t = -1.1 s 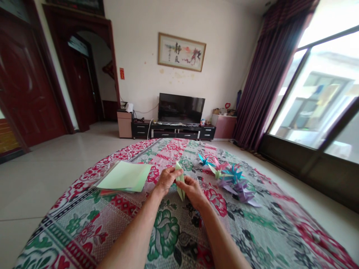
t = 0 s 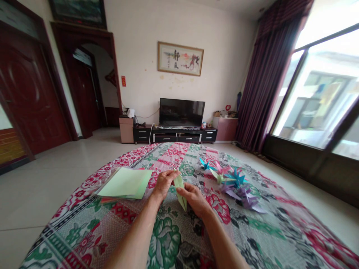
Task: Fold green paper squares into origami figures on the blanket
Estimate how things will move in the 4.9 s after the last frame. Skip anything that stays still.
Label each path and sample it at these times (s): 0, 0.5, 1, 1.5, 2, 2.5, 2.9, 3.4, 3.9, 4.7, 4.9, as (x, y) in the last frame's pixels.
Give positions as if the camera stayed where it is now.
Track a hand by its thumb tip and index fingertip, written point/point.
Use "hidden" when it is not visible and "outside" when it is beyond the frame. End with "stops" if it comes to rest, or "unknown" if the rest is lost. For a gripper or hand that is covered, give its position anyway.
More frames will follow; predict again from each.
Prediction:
light green folded origami paper: (181, 190) (180, 190) (180, 190) (181, 188) (181, 190) (184, 186) (176, 180) (176, 179) (183, 184) stops
left hand: (179, 172)/(179, 177) (178, 172)/(177, 178) (177, 170)/(178, 175) (178, 170)/(178, 181) (180, 172)/(177, 178) (185, 177)/(183, 184) (179, 175)/(178, 178) (179, 174)/(177, 177) (182, 175)/(182, 169) (182, 178)/(182, 176) (184, 180)/(185, 178)
right hand: (178, 188)/(179, 193) (178, 189)/(179, 194) (178, 189)/(179, 194) (180, 187)/(179, 192) (178, 189)/(180, 194) (182, 184)/(181, 187) (177, 187)/(177, 194) (178, 188)/(178, 194) (182, 183)/(181, 183) stops

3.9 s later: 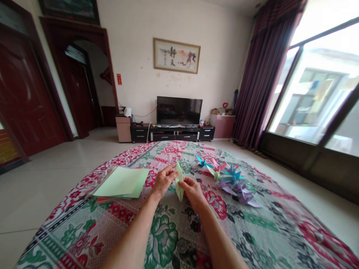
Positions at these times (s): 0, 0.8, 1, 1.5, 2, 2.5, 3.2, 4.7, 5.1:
left hand: (178, 173)/(179, 167) (179, 176)/(179, 174) (181, 178)/(182, 176) (182, 178)/(183, 177) (180, 180)/(183, 178) (179, 181)/(181, 179) (179, 178)/(181, 169) (180, 177)/(182, 178) (181, 179)/(181, 182)
right hand: (178, 181)/(178, 180) (178, 181)/(178, 181) (179, 180)/(180, 180) (182, 177)/(182, 180) stops

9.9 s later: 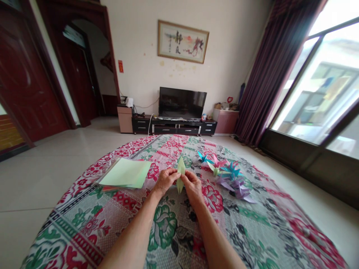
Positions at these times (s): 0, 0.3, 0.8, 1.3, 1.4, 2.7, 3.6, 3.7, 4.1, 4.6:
light green folded origami paper: (181, 175) (180, 176) (181, 181) (180, 183) stops

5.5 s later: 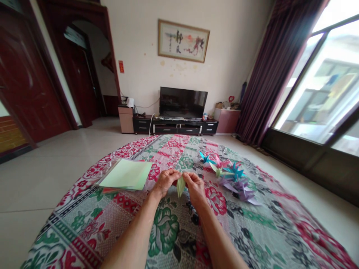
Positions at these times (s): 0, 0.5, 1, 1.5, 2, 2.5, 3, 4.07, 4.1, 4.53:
light green folded origami paper: (181, 185) (175, 181) (182, 172) (182, 172) (184, 173) (185, 173) (185, 172) (182, 171) stops
left hand: (182, 174)/(182, 176) (177, 172)/(175, 174) (175, 167)/(175, 174) (181, 175)/(181, 174) stops
right hand: (183, 174)/(183, 176) (183, 178)/(183, 166) (182, 175)/(180, 173) stops

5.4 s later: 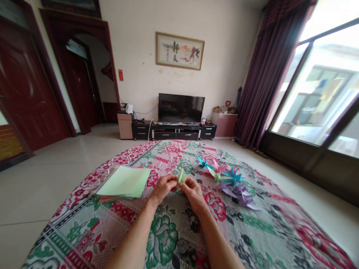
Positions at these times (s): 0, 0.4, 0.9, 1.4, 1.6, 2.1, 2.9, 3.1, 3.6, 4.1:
light green folded origami paper: (181, 178) (179, 177) (179, 176) (180, 179) (177, 183) (176, 185) (177, 188) (177, 186) (177, 182) (178, 181)
left hand: (179, 182)/(182, 181) (180, 180)/(181, 181) (179, 180)/(180, 182) (179, 182)/(181, 180) (178, 180)/(180, 181) (177, 177)/(175, 181) (176, 177)/(175, 183) (176, 176)/(175, 182) (176, 174)/(178, 180) (180, 182)/(182, 181)

